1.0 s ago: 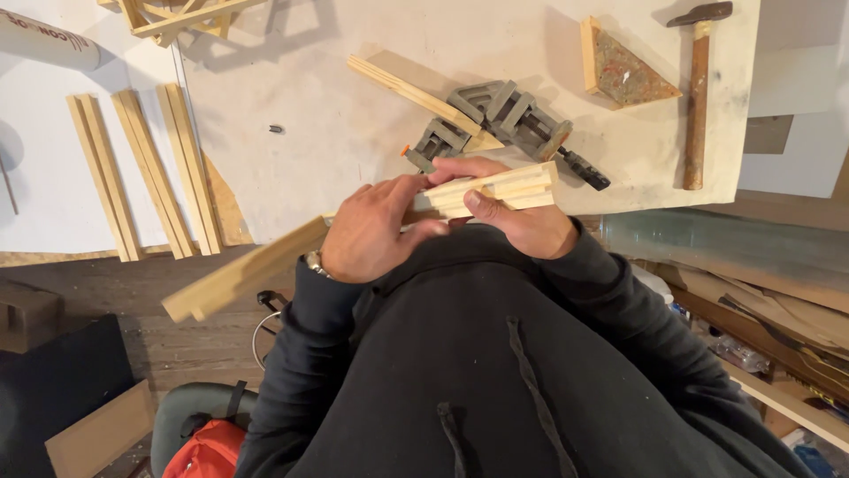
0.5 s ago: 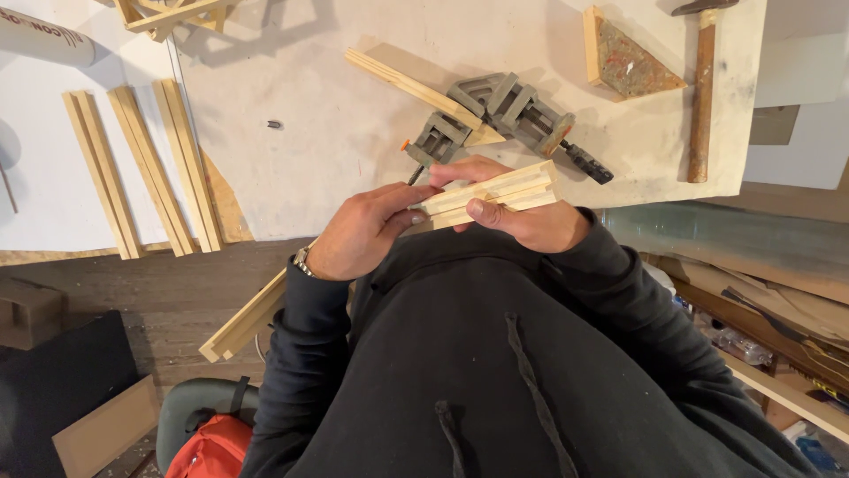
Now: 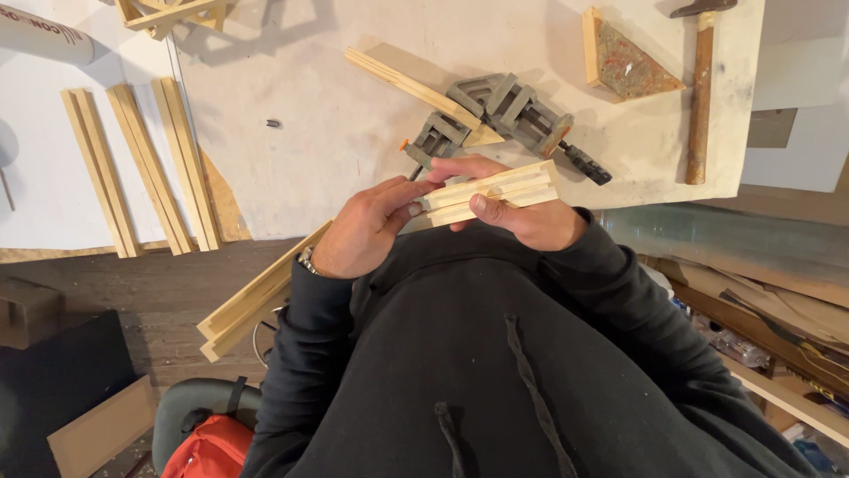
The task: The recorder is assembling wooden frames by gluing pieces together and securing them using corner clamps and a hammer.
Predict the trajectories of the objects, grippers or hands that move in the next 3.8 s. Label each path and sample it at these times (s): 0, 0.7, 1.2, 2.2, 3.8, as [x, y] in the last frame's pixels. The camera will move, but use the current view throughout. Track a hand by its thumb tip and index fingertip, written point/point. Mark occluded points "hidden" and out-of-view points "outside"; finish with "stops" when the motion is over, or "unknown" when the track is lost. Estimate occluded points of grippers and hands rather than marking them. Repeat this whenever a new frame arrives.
L-shaped grooved wooden frame piece: [440, 206] [442, 207] [441, 209] [443, 193] [253, 274]
left hand: [415, 210]/[436, 186] [417, 213]/[435, 187] [413, 214]/[435, 188] [437, 203]/[424, 185] [254, 261]/[248, 281]
right hand: [473, 198]/[437, 164] [473, 197]/[440, 157] [472, 201]/[436, 181] [478, 172]/[451, 172] unknown

